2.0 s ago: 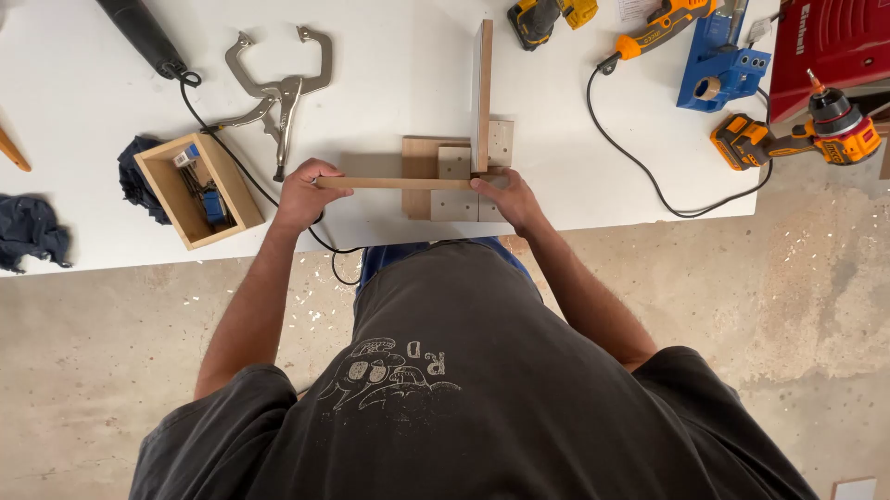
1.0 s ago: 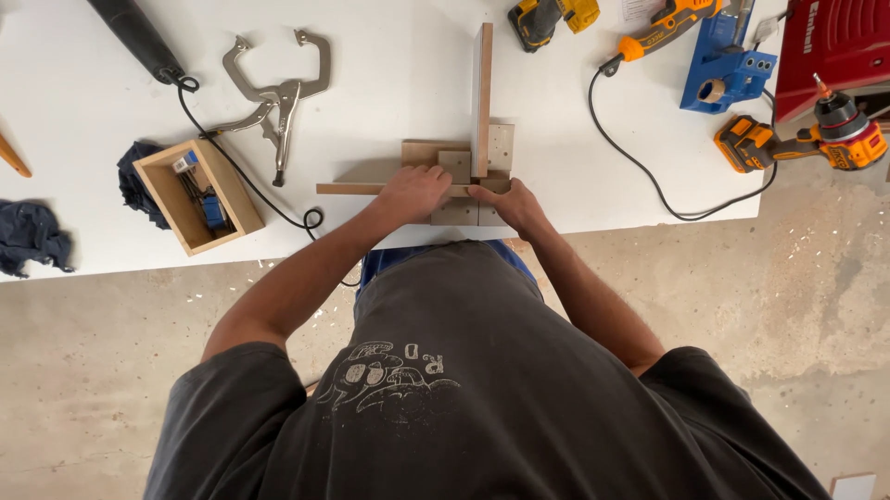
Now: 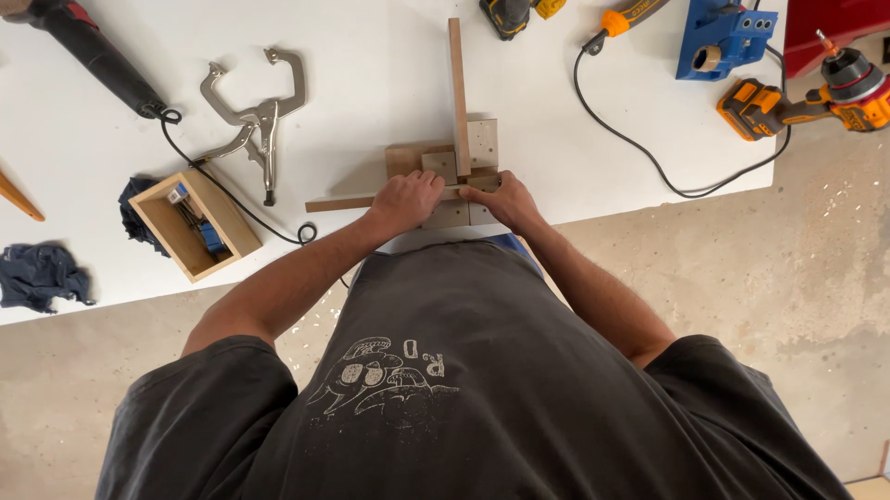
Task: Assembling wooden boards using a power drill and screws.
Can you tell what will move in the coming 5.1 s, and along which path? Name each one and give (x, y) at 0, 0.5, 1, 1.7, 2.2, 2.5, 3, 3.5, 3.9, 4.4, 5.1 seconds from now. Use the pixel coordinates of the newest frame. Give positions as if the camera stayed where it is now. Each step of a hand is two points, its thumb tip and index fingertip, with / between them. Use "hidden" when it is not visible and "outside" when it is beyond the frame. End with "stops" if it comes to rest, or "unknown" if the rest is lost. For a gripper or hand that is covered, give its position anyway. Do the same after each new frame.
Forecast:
left hand: (441, 194)/(430, 193) (447, 200)/(431, 192) (459, 211)/(433, 185) (466, 204)/(443, 177) (468, 199)/(443, 175) (463, 198)/(442, 175) (465, 199)/(444, 177) (463, 196)/(444, 176) (461, 195)/(443, 179) (462, 199)/(441, 181) (457, 197)/(446, 186)
right hand: (455, 193)/(497, 184) (450, 198)/(495, 187) (458, 194)/(502, 183) (462, 114)/(497, 120) (458, 118)/(474, 104) (458, 115)/(473, 109) (461, 116)/(476, 109) (460, 114)/(476, 107) (461, 121)/(476, 114) (454, 125)/(471, 117) (467, 117)/(467, 105)

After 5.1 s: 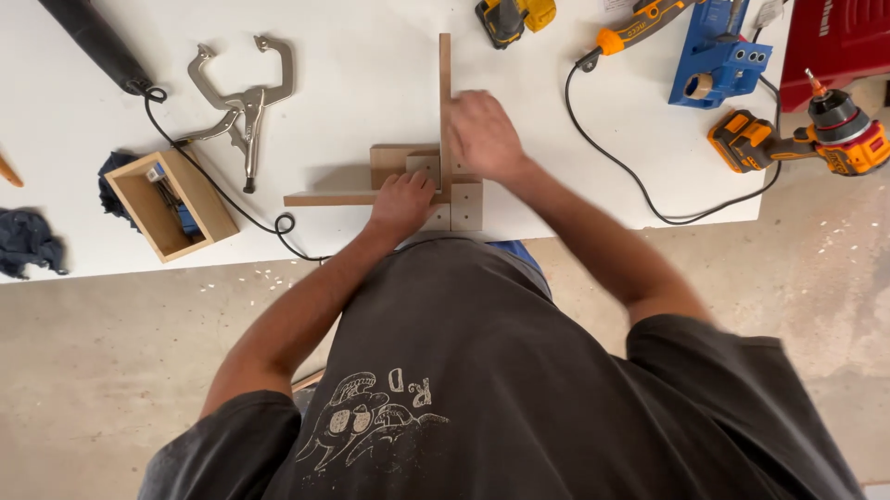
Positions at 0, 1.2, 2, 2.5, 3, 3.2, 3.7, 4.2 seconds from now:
wooden board with white faces: (366, 199) (353, 191) (386, 126) (384, 113) stops
wooden board with pocket holes: (445, 114) (449, 127) (483, 191) (485, 188) (485, 191) (486, 191) (488, 194) hidden
wooden corner jig: (428, 183) (419, 192) (414, 185) (406, 177) (407, 175) (408, 176) stops
left hand: (436, 202)/(426, 190) (445, 202)/(425, 203) (421, 205)/(381, 158) (417, 203)/(403, 211) (417, 202)/(403, 215) (418, 205)/(402, 216) (427, 206)/(406, 215) (426, 198)/(412, 195)
right hand: (447, 124)/(448, 112) (446, 190)/(435, 168) (429, 211)/(446, 187) (414, 201)/(424, 186) (422, 205)/(428, 198) (421, 204)/(428, 196) (422, 205)/(430, 192) (407, 192)/(428, 186)

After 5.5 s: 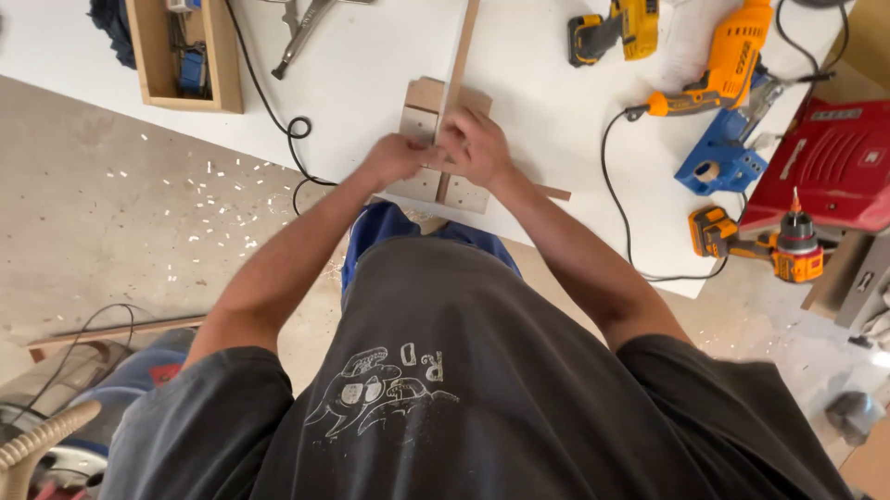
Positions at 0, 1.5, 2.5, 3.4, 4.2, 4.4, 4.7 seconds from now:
wooden board with white faces: (460, 56) (458, 85) (447, 34) (453, 36) (466, 41) (467, 41) (472, 45)
wooden board with pocket holes: (503, 182) (507, 178) (512, 153) (518, 155) (515, 167) (503, 165) (522, 168)
wooden corner jig: (444, 144) (442, 133) (452, 131) (452, 131) (456, 134) (454, 134) (465, 133)
left hand: (444, 151)/(428, 158) (436, 197)/(422, 131) (436, 162)/(438, 134) (453, 155)/(442, 135) (447, 157)/(442, 136) stops
right hand: (435, 139)/(441, 128) (467, 185)/(471, 169) (473, 156)/(486, 146) (479, 163)/(498, 131) (539, 196)/(568, 167) (533, 184)/(544, 171) (552, 186)/(556, 159)

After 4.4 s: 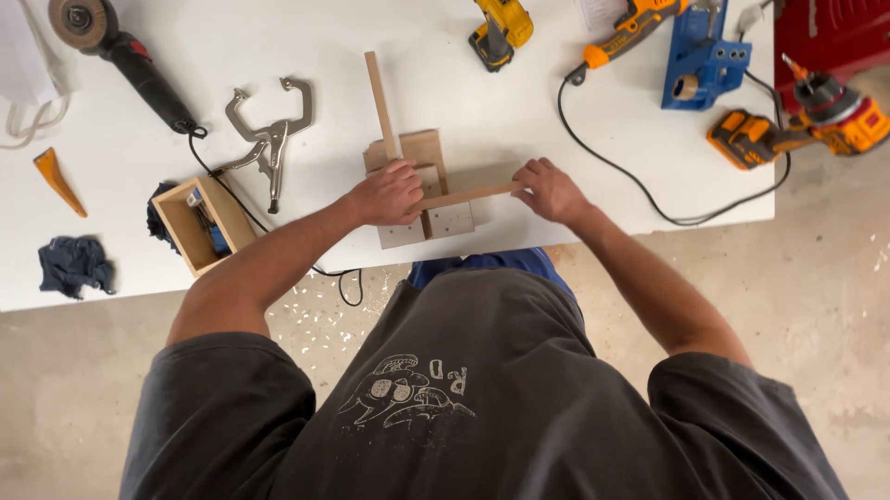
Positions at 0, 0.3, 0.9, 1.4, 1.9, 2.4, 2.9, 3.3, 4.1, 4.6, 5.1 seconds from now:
wooden board with white faces: (384, 118) (383, 122) (398, 133) stops
yellow DeWalt cordless drill: (501, 28) (501, 28) (504, 8) (506, 22) (506, 22) (506, 22) (506, 22) (506, 22) (550, 38) (626, 227) (559, 330)
small metal screw: hidden hidden hidden hidden hidden outside (512, 105) (530, 149) (390, 191) (338, 206) (339, 215)
small metal screw: hidden hidden hidden hidden hidden outside (509, 109) (527, 152) hidden hidden hidden
left hand: (420, 213)/(407, 198) (419, 214)/(409, 198) (430, 233)/(413, 213) (445, 250)/(438, 240) (443, 261)/(437, 250) (447, 222)/(443, 211) (498, 140)/(491, 122) (527, 159)/(528, 156) (394, 236)/(395, 239) (343, 209)/(340, 207) (356, 226)/(353, 226)
right hand: (512, 195)/(516, 179) (518, 191)/(514, 165) (486, 42)/(502, 2) outside outside outside (511, 104)/(505, 94) (532, 148)/(523, 137) (521, 49)/(526, 59) (589, 228)/(595, 250) (533, 326)/(538, 345)

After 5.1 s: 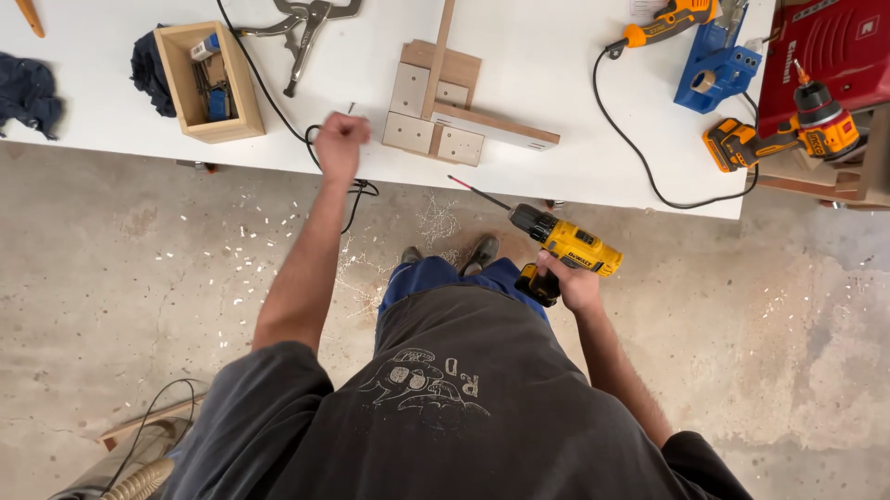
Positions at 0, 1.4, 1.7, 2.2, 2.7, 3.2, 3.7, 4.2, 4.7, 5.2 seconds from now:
yellow DeWalt cordless drill: (570, 247) (645, 164) (632, 142) (648, 171) (553, 241) (536, 239) (487, 184) (457, 179) (476, 172) (530, 189)
small metal screw: hidden hidden hidden hidden (392, 172) (387, 145) outside outside (344, 39) (397, 101)
left hand: (364, 124)/(363, 122) (414, 207)/(421, 205) (396, 225)/(404, 222) (422, 185)/(420, 177) (387, 181)/(387, 167) (383, 145)/(385, 137) (467, 113)/(484, 117) (467, 139)/(462, 139) (366, 70)/(386, 66) (390, 93)/(391, 87)
right hand: (537, 249)/(538, 270) (613, 163)/(615, 167) (611, 139)/(611, 137) (614, 162)/(609, 189) (509, 247)/(513, 259) (505, 239)/(523, 245) (454, 182)/(459, 176) (441, 177)/(462, 151) (448, 181)/(455, 182) (497, 194)/(497, 213)

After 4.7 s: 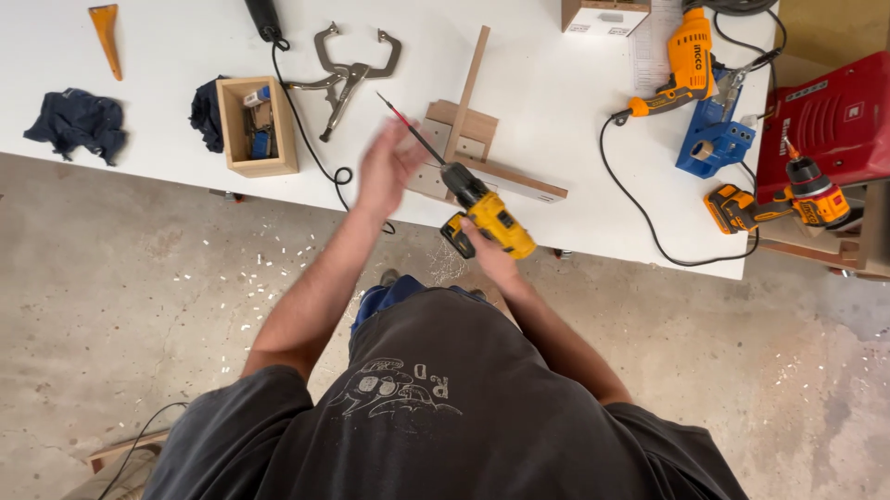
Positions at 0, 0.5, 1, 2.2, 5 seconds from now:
wooden board with white faces: (469, 92) (469, 92) (463, 107) (471, 163) hidden
wooden board with pocket holes: (510, 178) (510, 178) (506, 184) (495, 188) (493, 158)
yellow DeWalt cordless drill: (489, 218) (538, 237) (581, 265) (551, 231) (551, 226)
small metal screw: (382, 99) (424, 152) (478, 194) (455, 174) hidden
left hand: (401, 126)/(417, 123) (419, 145)/(420, 140) (454, 180)/(466, 161) (429, 174)/(444, 161) (471, 193)/(540, 184)
right hand: (463, 224)/(469, 226) (508, 239)/(507, 256) (555, 269)/(557, 272) (529, 237)/(532, 241) (524, 231)/(529, 233)

